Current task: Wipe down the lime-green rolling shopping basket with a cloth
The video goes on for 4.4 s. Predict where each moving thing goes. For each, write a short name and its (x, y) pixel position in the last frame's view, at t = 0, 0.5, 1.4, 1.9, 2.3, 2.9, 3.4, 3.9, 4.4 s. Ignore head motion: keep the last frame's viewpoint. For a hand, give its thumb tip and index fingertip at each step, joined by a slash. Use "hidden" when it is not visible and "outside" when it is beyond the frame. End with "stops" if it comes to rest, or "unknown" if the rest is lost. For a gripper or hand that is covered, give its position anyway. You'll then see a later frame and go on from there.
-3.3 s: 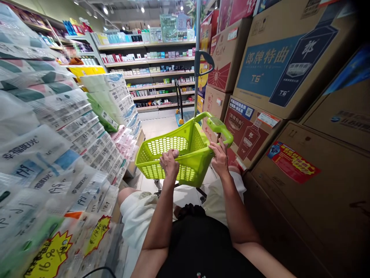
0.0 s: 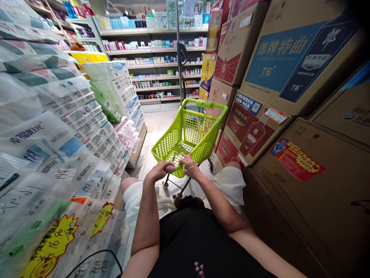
small pinkish-grey cloth: (170, 168) (173, 163) (162, 160) (164, 159) (161, 160) (166, 162) (166, 161) (161, 160) (158, 166)
left hand: (165, 171)/(172, 164) (168, 170)/(177, 163) (160, 166)/(165, 158) (162, 166)/(165, 157) (160, 166)/(164, 158) (161, 167)/(167, 160) (161, 165)/(170, 159) (157, 166)/(165, 159) (164, 166)/(157, 163)
right hand: (187, 169)/(179, 168) (191, 166)/(185, 166) (192, 166)/(186, 166) (190, 167)/(184, 165) (190, 167)/(184, 166) (192, 167)/(187, 166) (196, 164)/(195, 165) (197, 165)/(196, 165) (193, 165)/(191, 165)

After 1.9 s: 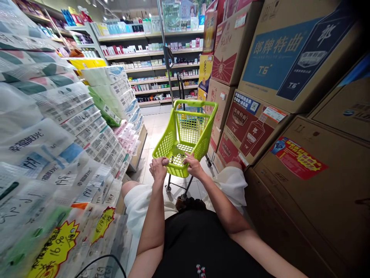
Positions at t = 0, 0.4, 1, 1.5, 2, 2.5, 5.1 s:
small pinkish-grey cloth: (164, 161) (161, 162) (165, 164) (166, 163) (161, 162) (158, 169) hidden
left hand: (161, 168)/(165, 159) (160, 168)/(164, 160) (161, 170)/(167, 162) (161, 168)/(170, 161) (157, 168)/(165, 161) (164, 168)/(157, 165) unknown
right hand: (190, 168)/(184, 167) (190, 169)/(184, 168) (192, 168)/(187, 168) (196, 166)/(195, 166) (197, 166)/(196, 166) (193, 166)/(191, 167) (185, 167)/(180, 166)

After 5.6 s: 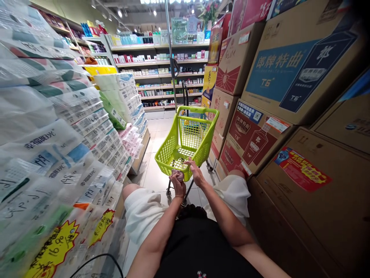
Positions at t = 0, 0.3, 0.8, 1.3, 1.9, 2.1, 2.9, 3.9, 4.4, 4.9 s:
small pinkish-grey cloth: (177, 176) (179, 176) (186, 176) (184, 179) (172, 166) (163, 166) (171, 168) (173, 176) (182, 164) (188, 167)
left hand: (180, 180)/(180, 177) (182, 179)/(181, 175) (187, 181)/(190, 176) (185, 181)/(189, 176) (173, 170)/(172, 164) (169, 168)/(167, 164) (170, 167)/(168, 164) (174, 173)/(172, 171) (183, 168)/(182, 163) (188, 169)/(188, 164)
right hand: (191, 165)/(184, 164) (197, 162)/(191, 159) (203, 160)/(197, 157) (205, 159)/(199, 157) (190, 165)/(184, 165) (188, 167)/(183, 167) (189, 167)/(191, 175) (189, 166)/(189, 170) (197, 165)/(196, 171) (201, 164)/(193, 170)

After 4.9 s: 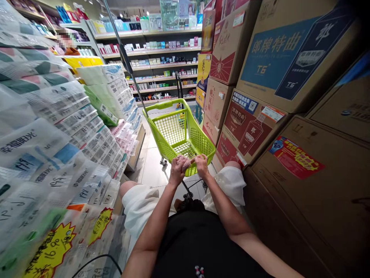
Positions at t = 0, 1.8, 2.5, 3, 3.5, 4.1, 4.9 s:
lime-green rolling shopping basket: (180, 139) (178, 137) (175, 133) (172, 134) (170, 136) stops
small pinkish-grey cloth: (184, 162) (167, 143) (174, 144) (159, 137) (170, 142) (140, 130) (152, 142)
left hand: (185, 164)/(184, 159) (167, 146)/(170, 142) (170, 145)/(175, 141) (161, 142)/(165, 137) (164, 146)/(171, 141) (145, 133)/(145, 132) (155, 146)/(155, 141)
right hand: (197, 158)/(190, 164) (190, 158)/(189, 160) (191, 153)/(186, 147) (195, 151)/(189, 148) (194, 149)/(190, 147) (192, 153)/(189, 147) (195, 155)/(193, 149)

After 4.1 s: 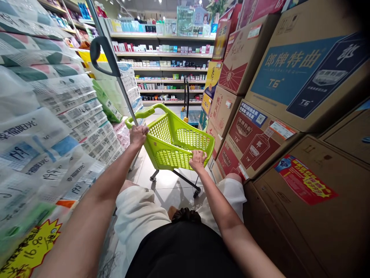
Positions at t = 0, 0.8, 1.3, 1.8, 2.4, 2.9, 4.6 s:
lime-green rolling shopping basket: (171, 140) (173, 142) (176, 142) (175, 142) (169, 144) (168, 145) (178, 147)
small pinkish-grey cloth: (143, 130) (153, 143) (166, 148) (191, 166) (183, 171) (174, 170) (166, 165)
left hand: (148, 134)/(148, 133) (156, 148)/(157, 143) (167, 151)/(168, 146) (190, 168)/(192, 162) (183, 173)/(185, 167) (175, 173)/(177, 168) (166, 162)/(165, 160)
right hand: (193, 160)/(191, 153) (196, 162)/(194, 155) (205, 158)/(200, 156) (203, 160)/(195, 161) (193, 166)/(187, 163) (187, 169)/(182, 166) (178, 176)/(174, 170)

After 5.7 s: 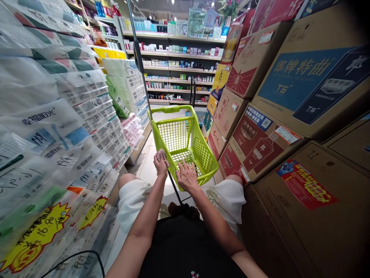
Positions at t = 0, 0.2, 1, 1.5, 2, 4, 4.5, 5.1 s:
small pinkish-grey cloth: (161, 156) (160, 153) (165, 163) (164, 164) hidden (152, 129) (160, 130) (166, 141)

